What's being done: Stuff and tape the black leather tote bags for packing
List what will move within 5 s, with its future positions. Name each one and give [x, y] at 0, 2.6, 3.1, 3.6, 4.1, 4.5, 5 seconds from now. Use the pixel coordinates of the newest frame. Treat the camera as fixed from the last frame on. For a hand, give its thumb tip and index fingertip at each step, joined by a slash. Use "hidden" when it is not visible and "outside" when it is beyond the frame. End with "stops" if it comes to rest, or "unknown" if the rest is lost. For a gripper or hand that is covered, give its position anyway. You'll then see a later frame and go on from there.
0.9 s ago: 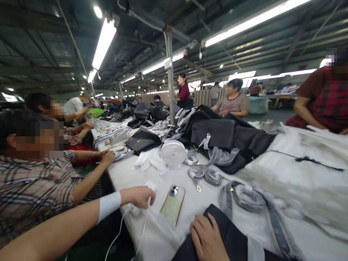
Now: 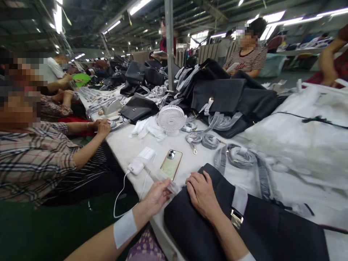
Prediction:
black leather tote bag: [239, 228] [239, 228] [239, 228] [239, 228] [230, 211] [229, 210] [234, 212]
white foam insert: hidden outside [168, 176] [168, 184] [180, 173] [178, 176] [177, 187]
long translucent wrapping strip: [162, 178] [144, 164] stops
left hand: [170, 175]/[170, 179] outside [156, 190]/[157, 181] [153, 199]/[166, 188] [175, 149]/[174, 147] [183, 153]/[182, 153] [196, 169]/[190, 172]

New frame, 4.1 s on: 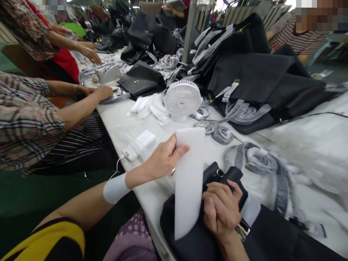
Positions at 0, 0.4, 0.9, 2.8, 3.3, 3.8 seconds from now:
black leather tote bag: [242, 228] [240, 229] [247, 233] hidden [237, 229] [243, 236]
white foam insert: [189, 178] [181, 175] [178, 188] hidden [174, 193] [183, 188]
left hand: [187, 144]/[185, 141] [193, 148]/[190, 147] [206, 169]/[196, 171] unknown

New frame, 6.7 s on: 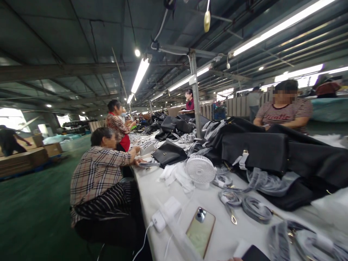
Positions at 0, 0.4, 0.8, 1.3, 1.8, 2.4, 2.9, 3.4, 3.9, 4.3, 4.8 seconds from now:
long translucent wrapping strip: [177, 232] [177, 232] [177, 232] [177, 232] [177, 232] [177, 232] [178, 247] [176, 246] hidden hidden hidden

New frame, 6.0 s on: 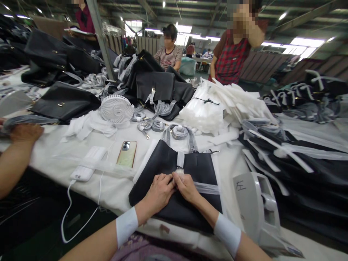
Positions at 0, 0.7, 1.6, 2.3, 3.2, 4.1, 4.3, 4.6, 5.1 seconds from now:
long translucent wrapping strip: [198, 186] [194, 184] [178, 181] [177, 181] [176, 182] [173, 183] [174, 184] [173, 183] [171, 182]
left hand: [174, 188]/[179, 182] [162, 173]/[161, 179] [131, 149]/[136, 144] [181, 179]/[183, 169] [182, 190]/[190, 177] [182, 195]/[192, 182] [183, 198]/[193, 186] [186, 199]/[192, 185] [193, 206]/[197, 189]
right hand: [174, 172]/[176, 186] [167, 179]/[165, 178] [166, 179]/[163, 174] [173, 189]/[168, 189] [209, 181]/[208, 179] [202, 184]/[200, 180] [205, 187]/[203, 190] [208, 186]/[212, 196] [208, 187]/[213, 195]

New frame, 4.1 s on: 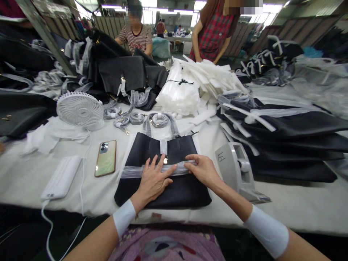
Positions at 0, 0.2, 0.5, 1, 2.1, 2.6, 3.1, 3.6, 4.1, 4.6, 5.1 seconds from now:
long translucent wrapping strip: [160, 170] [161, 171] [160, 171] [158, 170] [153, 172] [153, 172] [153, 171] [152, 172] [157, 171] stops
piece of clear tape: hidden hidden hidden hidden hidden [260, 194] [290, 219] [267, 231] [254, 224] [195, 171] [194, 168]
left hand: [171, 179]/[177, 165] [172, 182]/[178, 168] [174, 182]/[178, 167] [180, 186]/[183, 169] [196, 195]/[196, 173] [196, 195]/[196, 174] [196, 195]/[196, 174] [195, 195]/[195, 174] [197, 196]/[196, 174] [199, 196]/[197, 172] [199, 194]/[194, 167]
right hand: [186, 164]/[184, 161] [189, 166]/[189, 169] [193, 164]/[197, 172] [193, 165]/[198, 171] [280, 181]/[269, 185] [257, 187]/[252, 190] [286, 213]/[283, 216] [265, 220]/[258, 221] [252, 226]/[247, 226] [197, 170]/[202, 174] [197, 167]/[202, 171]

